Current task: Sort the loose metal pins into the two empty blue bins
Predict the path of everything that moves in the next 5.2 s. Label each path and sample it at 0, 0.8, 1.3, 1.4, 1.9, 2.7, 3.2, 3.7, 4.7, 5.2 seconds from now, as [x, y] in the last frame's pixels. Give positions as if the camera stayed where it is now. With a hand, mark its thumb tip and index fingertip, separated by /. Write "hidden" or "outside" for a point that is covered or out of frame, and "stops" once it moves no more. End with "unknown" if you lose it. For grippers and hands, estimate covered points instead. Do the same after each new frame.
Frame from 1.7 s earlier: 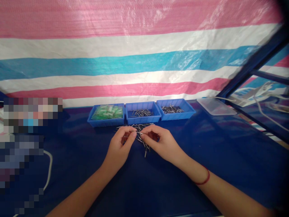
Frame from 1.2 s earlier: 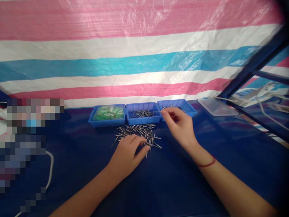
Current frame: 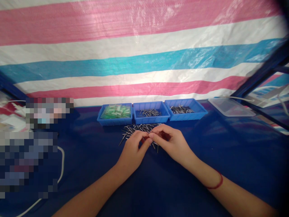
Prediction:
small metal pin: [149, 134] [150, 129] hidden hidden hidden hidden hidden hidden hidden hidden
small metal pin: hidden hidden hidden hidden [149, 135] [150, 137] [150, 135] [181, 107] hidden hidden
pile of loose metal pins: [143, 130] [143, 130] [143, 130] [143, 130] [143, 130] [143, 130] [143, 130] [143, 130] [140, 136] [142, 138]
left hand: [151, 140]/[151, 141] [147, 135]/[147, 134] [154, 147]/[149, 142] [152, 145]/[147, 141] [147, 137]/[147, 138] [152, 140]/[149, 140] [149, 138]/[146, 136] [151, 142]/[151, 139] [140, 149]/[132, 129] [143, 144]/[137, 129]
right hand: [151, 135]/[151, 136] [155, 130]/[153, 134] [176, 111]/[170, 113] [169, 116]/[164, 119] [153, 133]/[152, 135] [153, 138]/[150, 139] [155, 137]/[155, 141] [185, 105]/[180, 109] [149, 156]/[150, 129] [148, 149]/[145, 133]

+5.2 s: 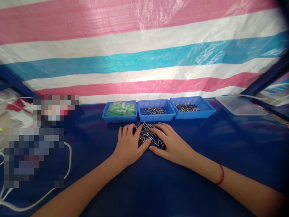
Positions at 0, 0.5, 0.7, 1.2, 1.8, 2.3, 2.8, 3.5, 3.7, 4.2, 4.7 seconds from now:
pile of loose metal pins: [149, 134] [150, 137] [151, 138] [156, 137] [155, 141] stops
small metal pin: hidden hidden hidden hidden hidden [130, 149] [130, 166] [154, 131] [156, 130] [154, 130] [153, 131]
left hand: [148, 141]/[141, 127] [148, 142]/[144, 131] [150, 142]/[145, 129] [158, 142]/[153, 125] [151, 133]/[148, 119] [137, 120]/[138, 115] [135, 116]/[137, 109] [154, 135]/[156, 136] [155, 134]/[157, 135] [158, 136]/[159, 136] [153, 135]/[150, 132]
right hand: [153, 147]/[150, 130] [152, 149]/[150, 130] [152, 150]/[151, 128] [156, 147]/[153, 125] [151, 153]/[148, 130] [160, 118]/[155, 116] [137, 164]/[133, 155] [157, 133]/[153, 130] [158, 129]/[158, 127] [155, 134]/[154, 133] [156, 134]/[154, 136]

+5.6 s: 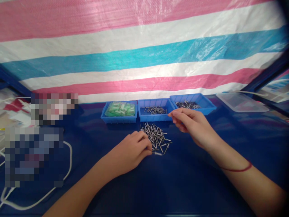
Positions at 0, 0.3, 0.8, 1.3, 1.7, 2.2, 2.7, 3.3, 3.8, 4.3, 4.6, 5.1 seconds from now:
small metal pin: [156, 153] [151, 134] [151, 133] [152, 132] [156, 131] hidden hidden hidden hidden hidden hidden hidden
small metal pin: hidden hidden hidden hidden hidden hidden hidden [154, 132] [154, 134] [176, 104] hidden hidden
left hand: [151, 152]/[149, 154] [148, 137]/[149, 138] [149, 134]/[148, 132] [148, 133]/[149, 133] [151, 137]/[152, 135] [154, 151]/[154, 149] [152, 143]/[151, 144] [152, 137]/[152, 136] [156, 140]/[155, 139] [153, 138]/[153, 130] [154, 146]/[155, 143] [151, 145]/[151, 143]
right hand: [172, 113]/[170, 120] [154, 137]/[152, 140] [152, 137]/[147, 139] [152, 136]/[151, 138] [160, 128]/[161, 132] [185, 104]/[184, 101] [164, 126]/[160, 127] [157, 132]/[155, 132] [156, 136]/[156, 136] [182, 108]/[180, 111] [184, 105]/[185, 103] [163, 125]/[162, 129]

